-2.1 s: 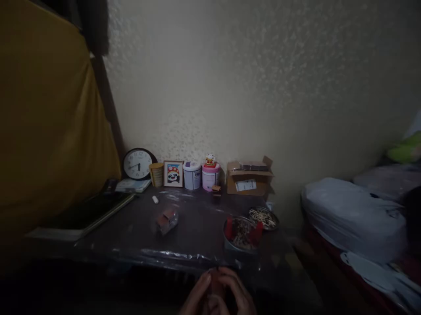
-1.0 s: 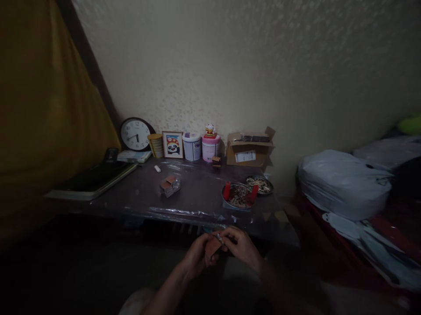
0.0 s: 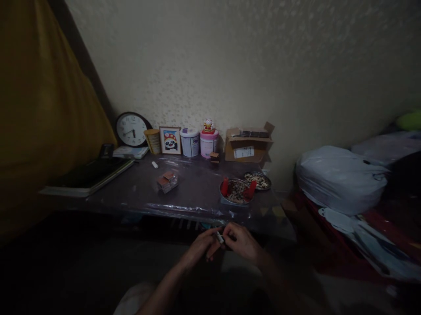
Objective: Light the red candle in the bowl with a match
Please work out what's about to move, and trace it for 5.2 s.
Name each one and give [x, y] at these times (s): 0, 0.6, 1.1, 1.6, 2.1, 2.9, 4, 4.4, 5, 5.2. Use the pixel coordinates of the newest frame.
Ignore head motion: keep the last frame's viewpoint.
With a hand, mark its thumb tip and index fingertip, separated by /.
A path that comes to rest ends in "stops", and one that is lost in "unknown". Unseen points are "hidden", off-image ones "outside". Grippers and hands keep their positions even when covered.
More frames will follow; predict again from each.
small brown matchbox: [214, 246] [215, 249] [215, 246] [215, 244] [213, 243] [208, 230] [214, 225] [214, 224] stops
left hand: [216, 239]/[223, 230] [217, 241]/[226, 235] [217, 240]/[228, 234] [217, 237]/[226, 231] [214, 237]/[224, 229] [207, 221]/[211, 217] [207, 218]/[211, 213] [210, 221]/[212, 218] [211, 223]/[213, 220] [212, 225]/[214, 220]
right hand: [226, 235]/[225, 239] [224, 239]/[220, 244] [222, 232]/[220, 235] [222, 233]/[221, 237] [225, 227]/[224, 229] [213, 240]/[214, 222] [218, 229]/[217, 221] [224, 224]/[222, 219] [225, 222]/[223, 221] [226, 221]/[224, 219]

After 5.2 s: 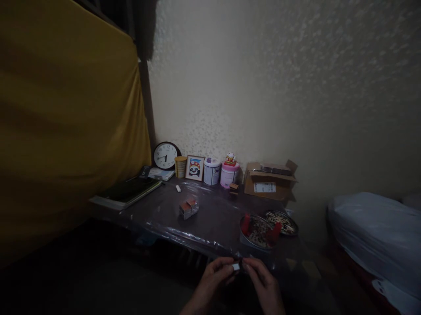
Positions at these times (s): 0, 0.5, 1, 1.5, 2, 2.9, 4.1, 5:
small brown matchbox: [236, 266] [236, 266] [236, 265] [238, 263] [242, 269] [205, 281] stops
wooden match: [241, 263] [241, 264] [242, 262] [253, 260] [252, 270] [271, 249] [258, 224] [253, 217]
left hand: [231, 268]/[232, 263] [232, 267]/[232, 266] [231, 266]/[231, 263] [233, 263]/[234, 263] [236, 268]/[237, 266] [202, 280]/[206, 278] [200, 280]/[204, 279] [199, 277]/[201, 278]
right hand: [246, 266]/[243, 264] [245, 267]/[242, 264] [246, 266]/[244, 265] [261, 265]/[257, 263] [261, 280]/[254, 272] [280, 256]/[275, 256] [264, 230]/[263, 230] [258, 220]/[257, 220]

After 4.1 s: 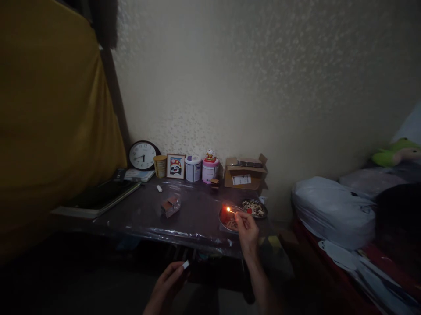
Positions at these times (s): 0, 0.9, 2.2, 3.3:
right hand: [237, 216]/[237, 216] [233, 208]/[232, 209] [238, 207]/[237, 207] [232, 208]/[231, 208]

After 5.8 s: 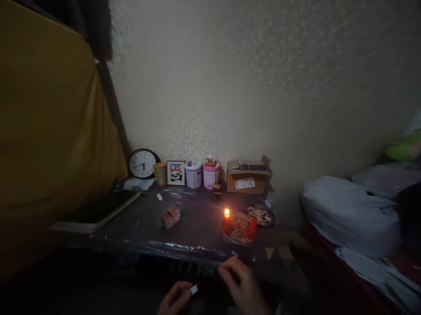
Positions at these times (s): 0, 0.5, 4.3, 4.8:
small brown matchbox: hidden [197, 308] hidden [216, 278]
right hand: [223, 269]/[223, 276] [198, 308]/[198, 300] unknown

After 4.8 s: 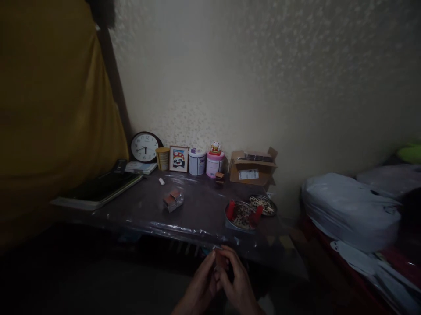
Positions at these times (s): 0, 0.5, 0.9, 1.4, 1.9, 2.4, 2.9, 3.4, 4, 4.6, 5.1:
small brown matchbox: [220, 260] [220, 264] [221, 273] [220, 275] [221, 289] [223, 294] [223, 295] [223, 281] [222, 277] [217, 264] [215, 261]
left hand: [215, 253]/[223, 254] [215, 256]/[224, 255] [221, 261]/[230, 259] [221, 264]/[229, 267] [222, 274]/[231, 283] [225, 280]/[230, 294] [226, 284]/[231, 295] [224, 271]/[227, 268] [223, 264]/[225, 259] [216, 252]/[217, 246] [212, 251]/[215, 245]
right hand: [223, 266]/[219, 253] [228, 259]/[225, 252] [228, 258]/[229, 266] [228, 263]/[229, 270] [230, 286]/[224, 285] [231, 293]/[227, 292] [232, 292]/[229, 294] [232, 277]/[231, 280] [230, 268]/[227, 273] [233, 253]/[232, 251] [219, 275]/[221, 248]

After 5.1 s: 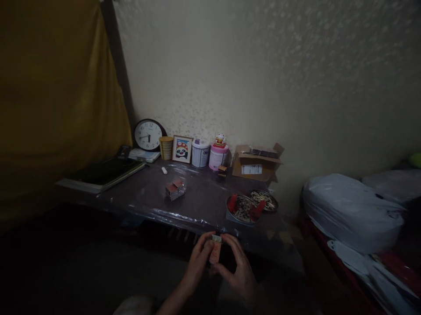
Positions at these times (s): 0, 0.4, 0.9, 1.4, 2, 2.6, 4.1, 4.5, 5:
small brown matchbox: [215, 249] [216, 250] [215, 253] [213, 255] [220, 245] [222, 241] [225, 238] [220, 245] [186, 255]
wooden match: hidden hidden hidden hidden hidden [233, 237] [234, 236] [248, 234] [259, 224]
left hand: [213, 240]/[215, 235] [215, 241]/[217, 238] [212, 239]/[216, 240] [210, 239]/[215, 242] [222, 249]/[223, 237] [217, 244]/[219, 237] [220, 241]/[222, 237] [216, 243]/[218, 238] [183, 254]/[188, 248]
right hand: [218, 263]/[221, 238] [219, 262]/[222, 240] [218, 262]/[220, 242] [216, 264]/[216, 246] [228, 249]/[226, 240] [238, 239]/[235, 236] [244, 244]/[238, 241] [253, 237]/[248, 235] [268, 230]/[264, 230]

